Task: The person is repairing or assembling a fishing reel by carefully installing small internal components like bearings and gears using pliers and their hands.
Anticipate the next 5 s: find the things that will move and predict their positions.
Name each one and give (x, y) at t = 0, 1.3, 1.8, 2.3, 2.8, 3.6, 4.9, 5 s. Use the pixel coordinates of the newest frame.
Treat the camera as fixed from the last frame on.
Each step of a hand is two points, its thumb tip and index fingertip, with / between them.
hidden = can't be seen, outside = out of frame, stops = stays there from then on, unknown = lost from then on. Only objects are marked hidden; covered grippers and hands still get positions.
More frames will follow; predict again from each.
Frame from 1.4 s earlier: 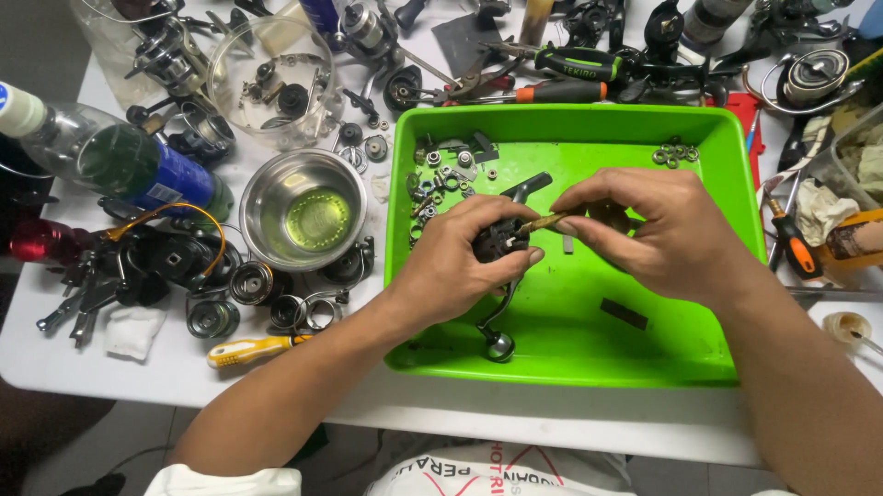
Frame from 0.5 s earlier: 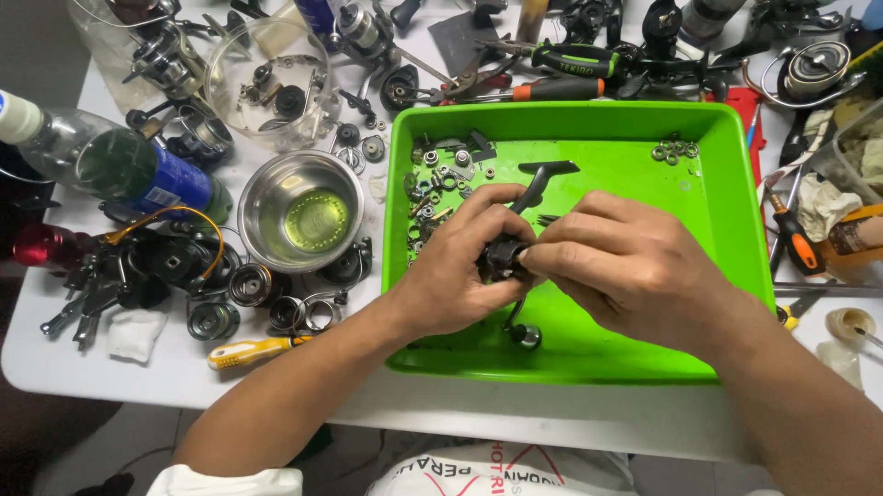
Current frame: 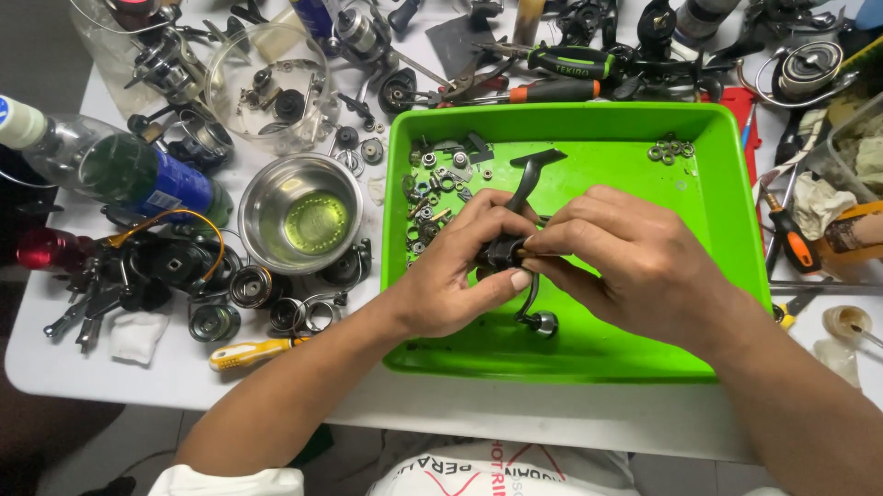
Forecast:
black fishing reel body with crank handle: (505, 251) (506, 261) (490, 247) (474, 227) (469, 229) (470, 237) (471, 246) (473, 249)
left hand: (525, 276)/(537, 243) (511, 290)/(539, 263) (483, 250)/(513, 246) (468, 229)/(494, 225) (458, 225)/(482, 231) (471, 249)/(500, 236) (471, 288)/(502, 256) (477, 294)/(505, 262)
right hand: (530, 260)/(534, 248) (536, 283)/(523, 271) (562, 231)/(575, 212) (520, 264)/(522, 276) (508, 293)/(518, 290) (523, 242)/(524, 307) (532, 242)/(533, 282) (535, 242)/(534, 280)

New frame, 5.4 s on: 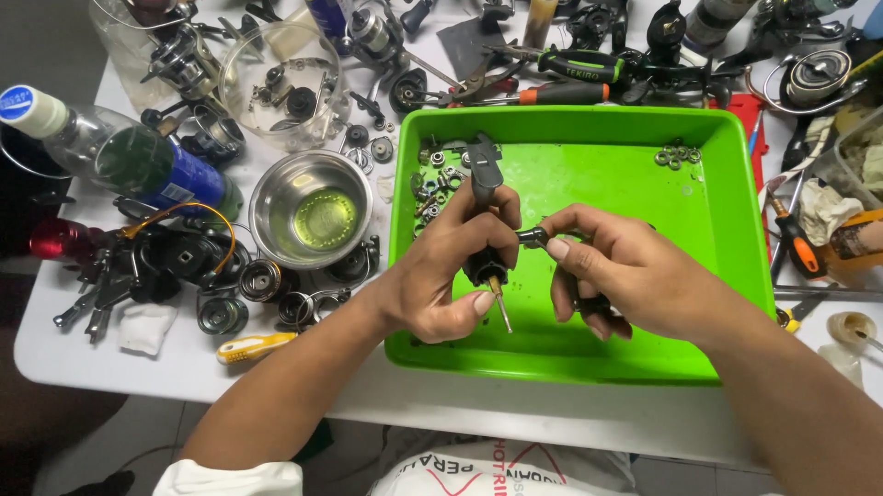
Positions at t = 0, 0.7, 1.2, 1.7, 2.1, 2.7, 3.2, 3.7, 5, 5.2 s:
black fishing reel body with crank handle: (484, 254) (480, 251) (481, 245) (482, 245) (482, 249) (497, 252) (499, 256) (503, 255) (449, 197) (455, 201)
left hand: (487, 298)/(511, 261) (496, 342)/(512, 250) (515, 276)/(544, 245) (511, 267)/(545, 249) (513, 284)/(516, 264) (535, 282)/(529, 246) (526, 281)/(529, 252) (524, 278)/(527, 247) (425, 199)/(461, 197) (436, 207)/(469, 201)
right hand: (552, 248)/(541, 251) (546, 256)/(529, 238) (553, 250)/(538, 239) (549, 247)/(533, 233) (546, 252)/(532, 234) (522, 290)/(531, 260) (523, 290)/(526, 273) (517, 284)/(526, 273) (543, 279)/(527, 244) (549, 272)/(533, 245)

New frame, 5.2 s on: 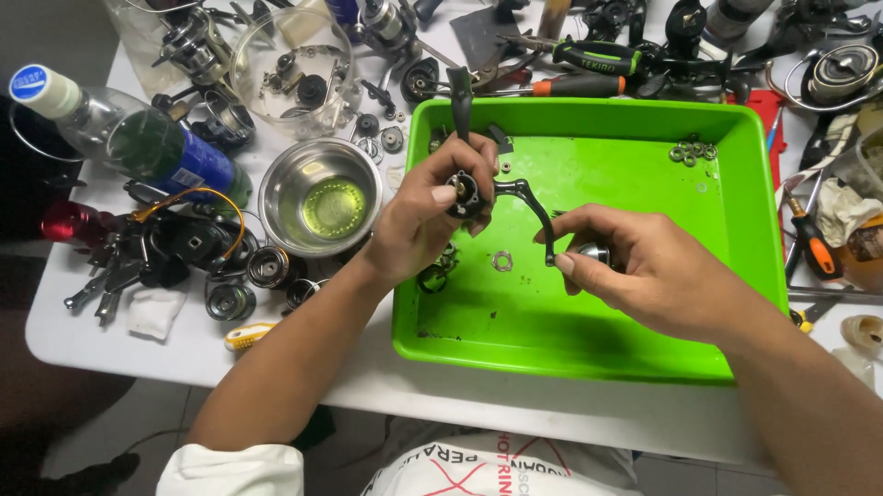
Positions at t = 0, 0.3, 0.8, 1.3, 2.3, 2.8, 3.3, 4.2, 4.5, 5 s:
black fishing reel body with crank handle: (468, 193) (475, 205) (476, 209) (476, 212) (482, 218) (485, 223) (489, 231) (490, 239) (487, 239) (492, 244)
left hand: (450, 198)/(483, 192) (460, 211)/(498, 208) (467, 221)/(498, 218) (467, 224)/(496, 220) (484, 217)/(501, 232) (495, 240)/(512, 240) (481, 251)/(519, 241) (485, 270)/(534, 243) (482, 267)/(525, 248) (488, 294)/(525, 255)
right hand: (560, 267)/(544, 239) (564, 255)/(548, 251) (560, 265)/(556, 276) (550, 264)/(547, 277) (543, 259)/(550, 260) (558, 252)/(540, 237) (581, 248)/(544, 200) (621, 221)/(606, 187) (613, 225)/(606, 197) (624, 212)/(615, 189)

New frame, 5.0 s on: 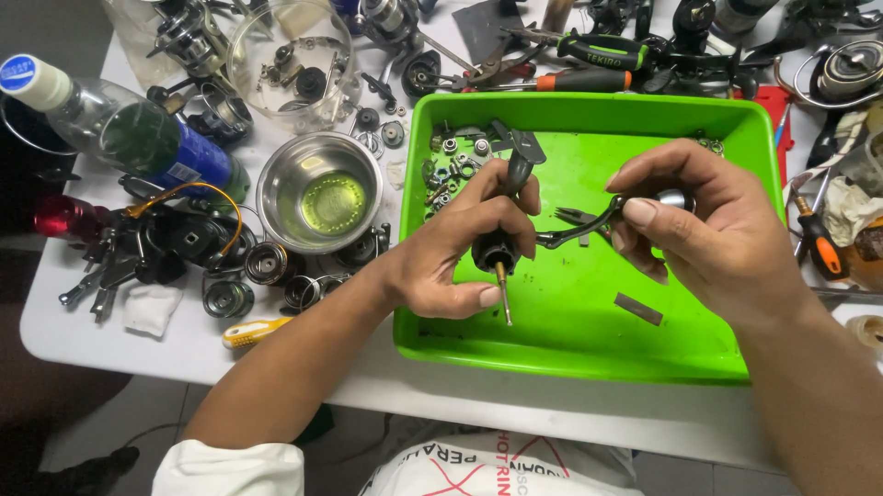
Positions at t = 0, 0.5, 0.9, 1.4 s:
left hand: (493, 293)/(530, 253) (489, 283)/(526, 267) (489, 279)/(518, 263) (488, 268)/(527, 240)
right hand: (632, 211)/(623, 187) (623, 240)/(617, 214) (598, 254)/(597, 235) (580, 267)/(583, 266)

